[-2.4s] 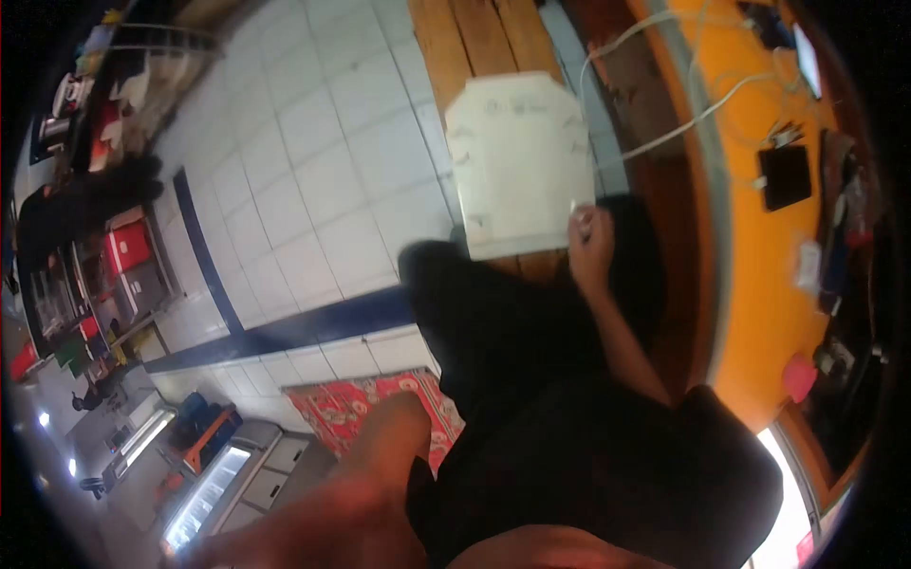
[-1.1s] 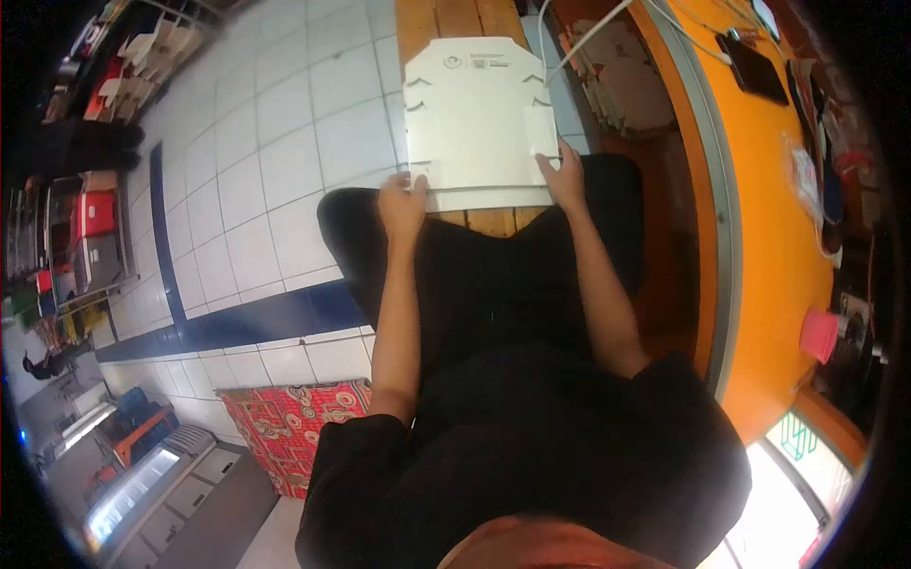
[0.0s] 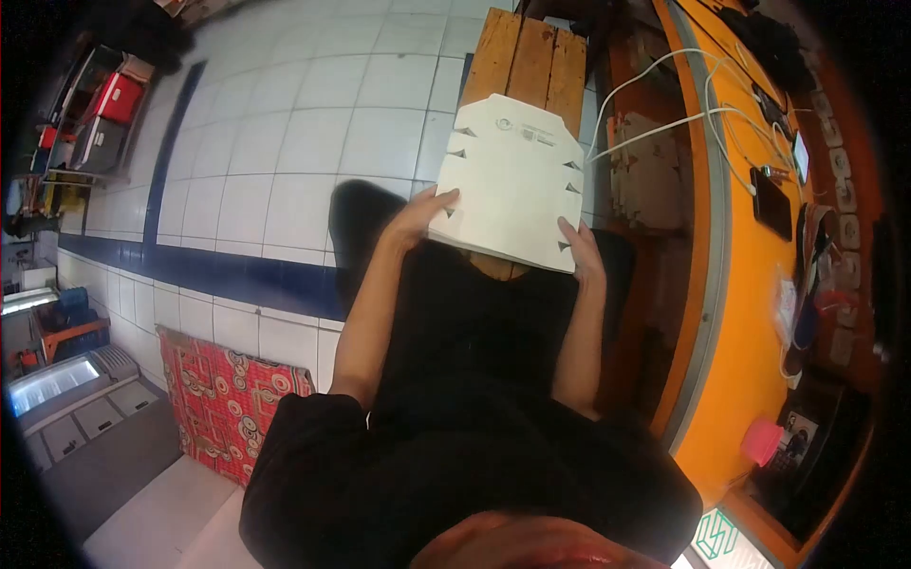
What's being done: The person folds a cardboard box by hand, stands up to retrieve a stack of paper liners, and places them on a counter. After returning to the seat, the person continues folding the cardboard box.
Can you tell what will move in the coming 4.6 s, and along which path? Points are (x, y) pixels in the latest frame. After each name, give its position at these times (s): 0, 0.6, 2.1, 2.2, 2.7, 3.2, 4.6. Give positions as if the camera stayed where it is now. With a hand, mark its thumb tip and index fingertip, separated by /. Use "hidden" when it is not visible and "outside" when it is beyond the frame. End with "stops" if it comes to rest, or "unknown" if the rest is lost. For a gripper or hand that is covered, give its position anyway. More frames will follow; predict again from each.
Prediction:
stack of flat white cardboard box blanks: (512, 182) (487, 179) (505, 174) stops
left hand: (457, 196)/(459, 184) (426, 185)/(424, 169) (454, 187)/(434, 158) (454, 188)/(437, 159) (450, 185)/(444, 161) stops
right hand: (560, 214)/(557, 212) (552, 196)/(553, 184) (548, 209)/(567, 207) stops

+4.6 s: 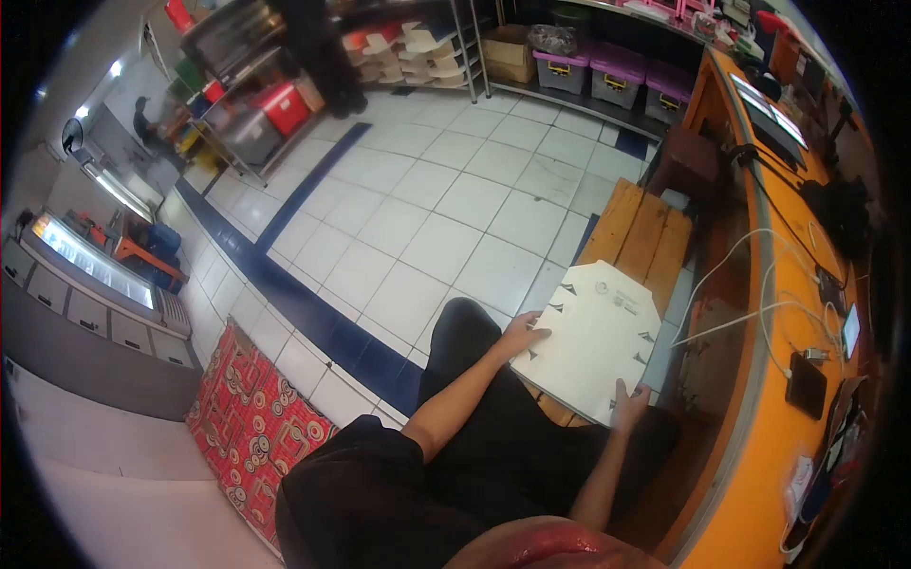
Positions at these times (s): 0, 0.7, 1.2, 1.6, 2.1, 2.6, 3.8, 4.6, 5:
left hand: (549, 329)/(547, 312) (551, 329)/(548, 313) (551, 328)/(546, 311) (552, 329)/(547, 312) (551, 327)/(542, 308) (547, 327)/(540, 307) (585, 339)/(587, 310) (587, 344)/(585, 321) (593, 290)/(596, 268)
right hand: (620, 378)/(634, 380) (620, 378)/(634, 380) (620, 378)/(633, 380) (620, 377)/(634, 381) (621, 378)/(635, 380) (623, 375)/(635, 379) (603, 355)/(624, 342) (597, 349)/(610, 345) (615, 351)/(625, 346)

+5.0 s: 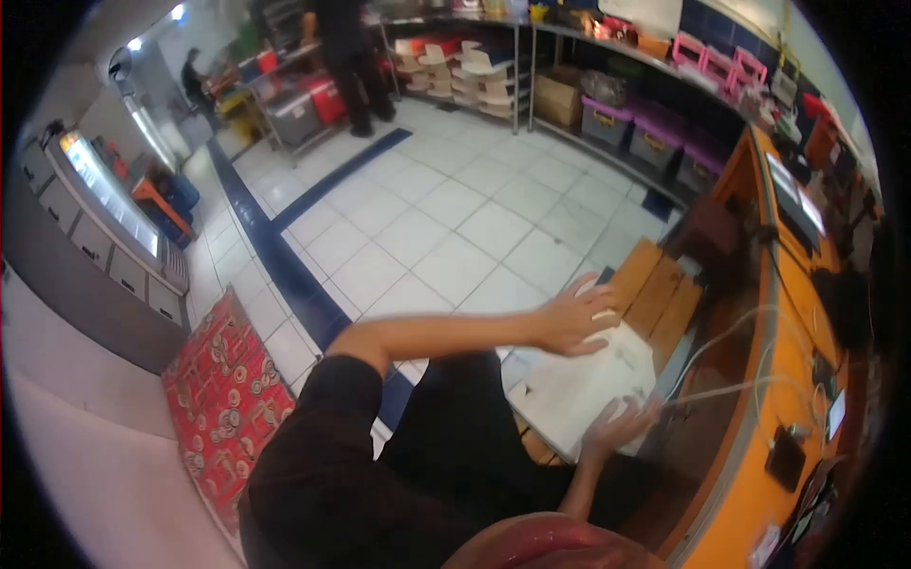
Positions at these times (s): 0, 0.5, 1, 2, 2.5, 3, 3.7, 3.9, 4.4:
stack of flat white cardboard box blanks: (587, 384) (587, 384) (587, 384) (594, 381) (601, 385) (598, 385) (608, 379) (610, 370) (595, 391)
left hand: (605, 337)/(612, 317) (602, 375)/(621, 366) (618, 501)/(639, 488) (548, 382)/(540, 356) (549, 381)/(547, 362) (553, 379)/(540, 366) (557, 376)/(560, 360) (547, 371)/(551, 350) (549, 381)/(546, 364)
right hand: (611, 400)/(622, 397) (607, 410)/(614, 410) (582, 396)/(592, 394) (604, 438)/(622, 438) (601, 438)/(623, 439) (601, 435)/(619, 438) (611, 428)/(624, 431) (619, 424)/(640, 419) (600, 419)/(629, 414)

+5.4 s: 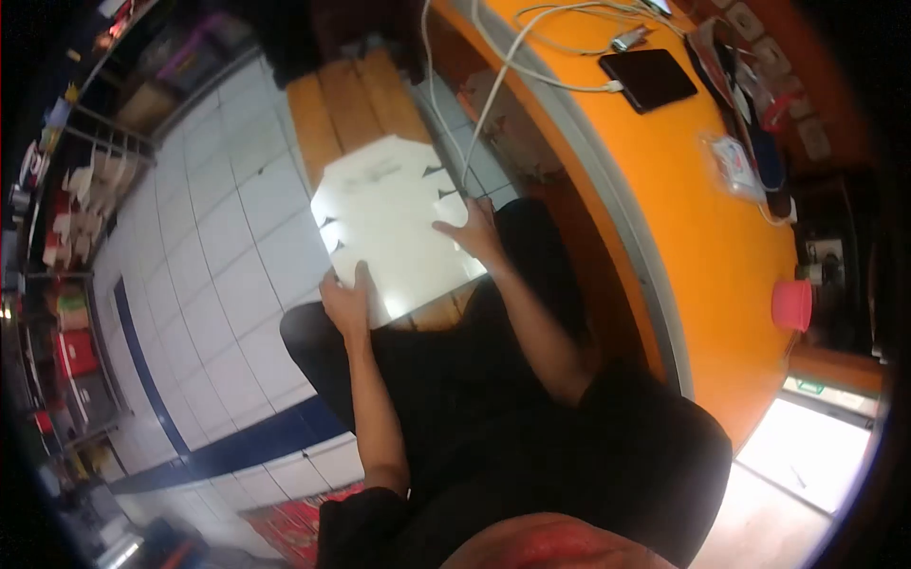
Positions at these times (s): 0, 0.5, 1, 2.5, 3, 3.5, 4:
left hand: (364, 259)/(337, 263) (372, 276)/(341, 270) (364, 280)/(332, 274) (351, 280)/(334, 277) stops

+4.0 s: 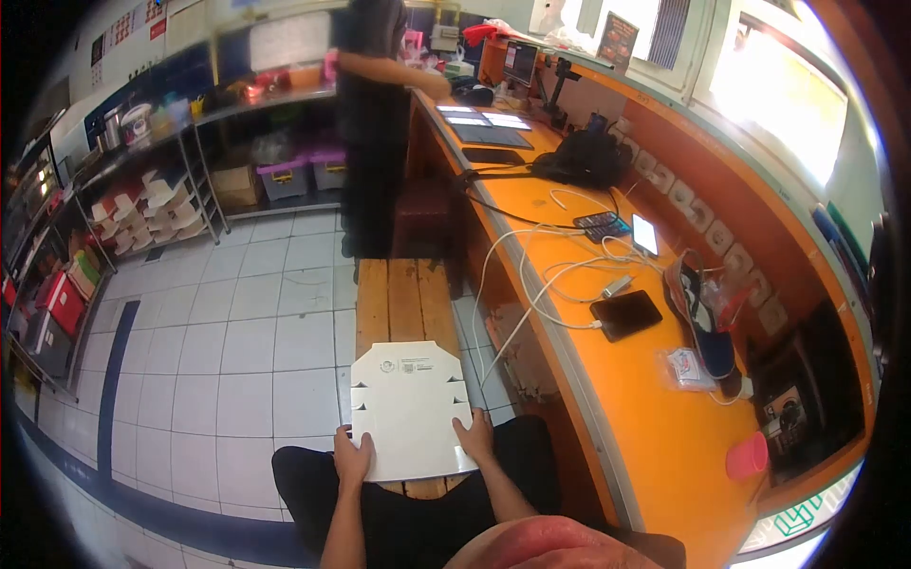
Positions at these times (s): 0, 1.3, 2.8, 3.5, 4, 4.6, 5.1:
left hand: (366, 433)/(350, 426) (373, 437)/(350, 424) (367, 441)/(345, 426) (369, 443)/(342, 424) (351, 434)/(322, 417) unknown

